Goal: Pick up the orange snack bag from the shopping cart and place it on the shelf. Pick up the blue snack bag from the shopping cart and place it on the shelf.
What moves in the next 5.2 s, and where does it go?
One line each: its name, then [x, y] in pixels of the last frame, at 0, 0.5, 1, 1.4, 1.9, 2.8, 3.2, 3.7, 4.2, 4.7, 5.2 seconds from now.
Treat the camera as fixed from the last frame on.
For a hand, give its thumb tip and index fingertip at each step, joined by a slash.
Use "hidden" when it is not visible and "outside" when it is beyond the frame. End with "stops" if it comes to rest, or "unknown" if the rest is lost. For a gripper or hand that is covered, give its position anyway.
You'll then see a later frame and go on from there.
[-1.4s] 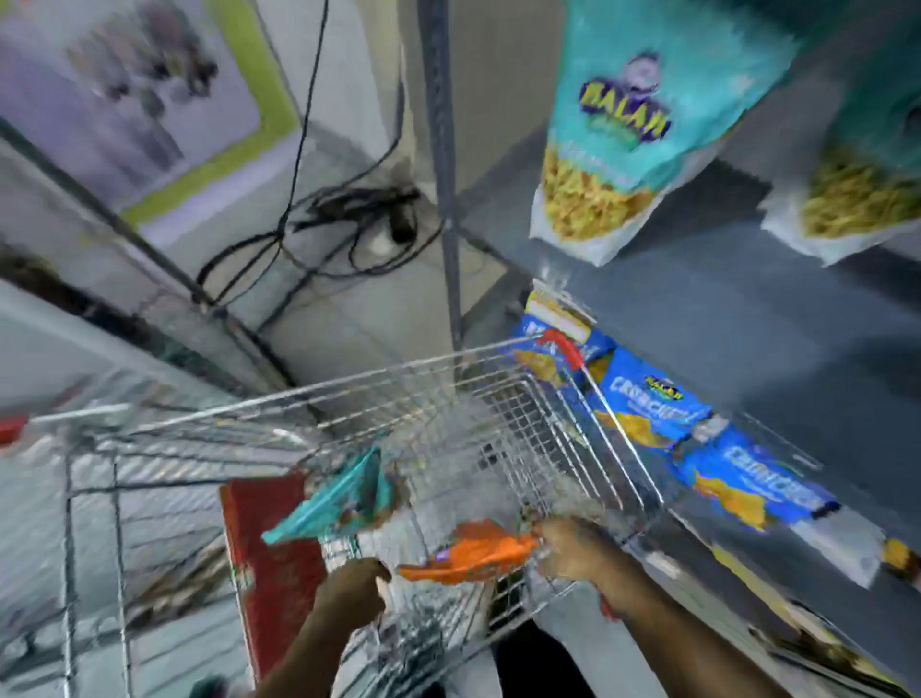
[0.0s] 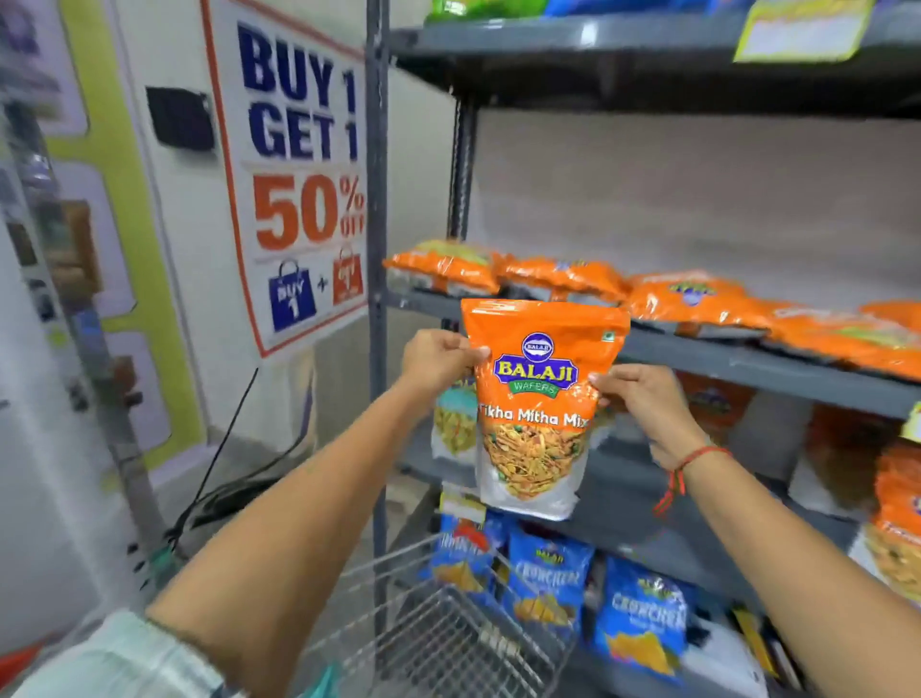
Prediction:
orange Balaji Tikha Mitha Mix bag: [538, 407] [634, 327] [642, 422] [694, 479] [717, 481] stops
teal Balaji Khatta Mitha Mix bag: [322, 684] [322, 684] [322, 684] [322, 684] [322, 684] [322, 684] [322, 684] [319, 672] [440, 537] [607, 369] [621, 401]
left hand: [493, 352]/[480, 367] [591, 231]/[573, 243] [611, 352]/[601, 358] [670, 432]/[662, 444] [698, 433]/[694, 440] [324, 536]/[324, 543] outside outside [391, 518]/[386, 541] [557, 312]/[548, 317] [571, 342]/[571, 345]
right hand: [586, 381]/[588, 391] [714, 277]/[711, 285] [710, 387]/[708, 396] [752, 453]/[748, 462] [775, 460]/[771, 469] [437, 514]/[438, 500] outside/[344, 688] [361, 683]/[371, 676] [481, 523]/[486, 535] [676, 335]/[688, 357] [689, 363]/[684, 382]

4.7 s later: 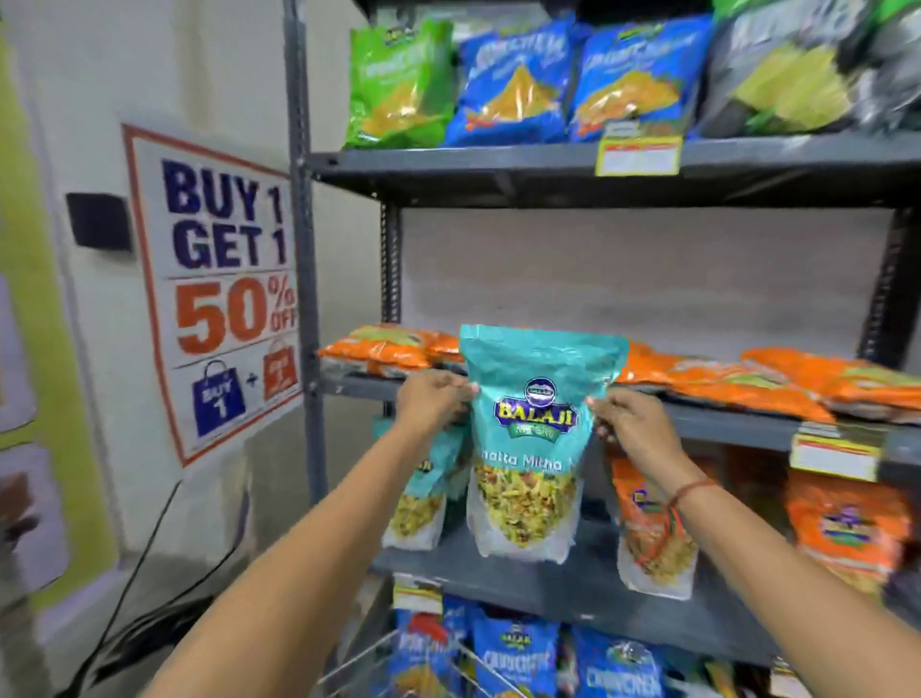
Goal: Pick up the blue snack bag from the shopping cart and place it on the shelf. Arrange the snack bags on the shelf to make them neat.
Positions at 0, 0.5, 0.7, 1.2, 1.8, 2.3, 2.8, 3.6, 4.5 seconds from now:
orange Balaji Tikha Mitha Mix bag: [658, 525] [658, 525] [658, 525] [658, 525] [658, 525] [658, 525] [658, 525] [663, 526] [674, 511]
teal Balaji Khatta Mitha Mix bag: [532, 439] [551, 467] [540, 493] stops
left hand: [481, 391]/[472, 396] [499, 416]/[499, 419] [496, 455]/[494, 462] [506, 469]/[507, 470] [525, 547]/[499, 528] [516, 548]/[504, 530] [596, 565]/[588, 555] [645, 570]/[634, 548] [809, 610]/[793, 593]
right hand: [587, 402]/[598, 421] [603, 424]/[602, 443] [585, 460]/[588, 481] [576, 477]/[574, 484] [553, 572]/[561, 542] [536, 565]/[548, 538] [625, 581]/[644, 556] [685, 585]/[691, 560] [865, 625]/[907, 613]

